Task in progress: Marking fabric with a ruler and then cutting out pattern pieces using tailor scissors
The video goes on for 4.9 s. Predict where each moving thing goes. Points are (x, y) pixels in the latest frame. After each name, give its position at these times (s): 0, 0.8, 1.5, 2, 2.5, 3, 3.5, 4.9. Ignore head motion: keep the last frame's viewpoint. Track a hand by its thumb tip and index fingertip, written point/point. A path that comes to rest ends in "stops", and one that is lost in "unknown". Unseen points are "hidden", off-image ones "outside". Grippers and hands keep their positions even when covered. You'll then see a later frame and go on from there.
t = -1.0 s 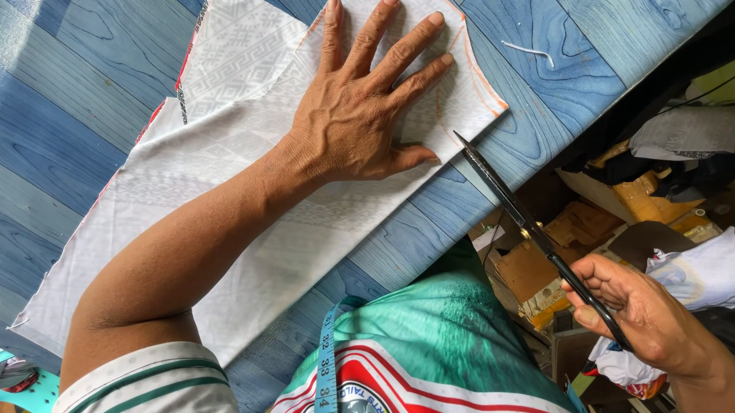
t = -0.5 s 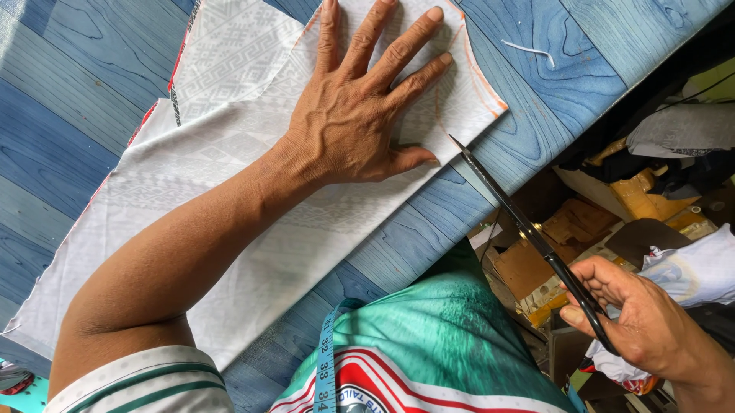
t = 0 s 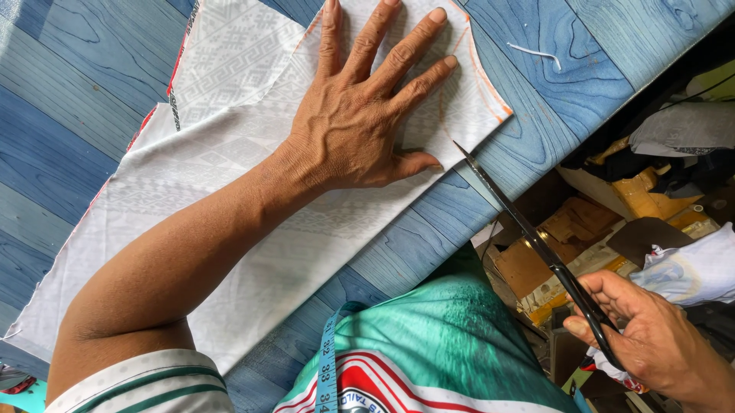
black tailor scissors: (534, 239) (521, 233) (528, 228) (519, 234) (513, 233) (502, 230) (492, 221) (461, 201)
large white fabric piece: (253, 190) (253, 190) (253, 190) (255, 184) (249, 180) (241, 176) (233, 185) (194, 236)
right hand: (570, 321)/(571, 302) (559, 317)/(555, 305) (559, 312)/(554, 293) (550, 315)/(549, 302) (541, 315)/(541, 304) (528, 308)/(532, 303) (511, 299)/(515, 290) (463, 281)/(474, 275)

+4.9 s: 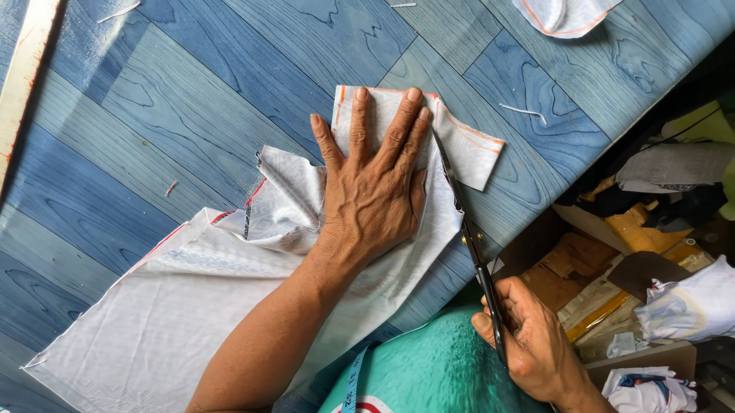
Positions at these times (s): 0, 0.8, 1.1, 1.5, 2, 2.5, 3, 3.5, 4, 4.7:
black tailor scissors: (472, 239) (468, 225) (466, 224) (464, 218) (481, 206) (543, 272) (528, 294) (520, 296) (515, 295) (510, 295)
large white fabric piece: (241, 275) (244, 277) (244, 278) (245, 274) (252, 267) (244, 258) (251, 247) stops
small curved white fabric offcut: hidden hidden hidden hidden (495, 138) (508, 131) stops
left hand: (422, 169)/(427, 109) (420, 168)/(422, 116) (421, 170)/(422, 118) (421, 172)/(423, 119) (416, 171)/(422, 105) (440, 201)/(450, 176) (450, 223)/(474, 209) stops
right hand: (479, 316)/(488, 310) (470, 304)/(478, 298) (466, 300)/(476, 301) (465, 295)/(472, 293) (496, 285)/(492, 274) (577, 360)/(571, 349) (551, 375)/(562, 373) (530, 381)/(543, 372) (517, 379)/(540, 374) (514, 368)/(523, 362)

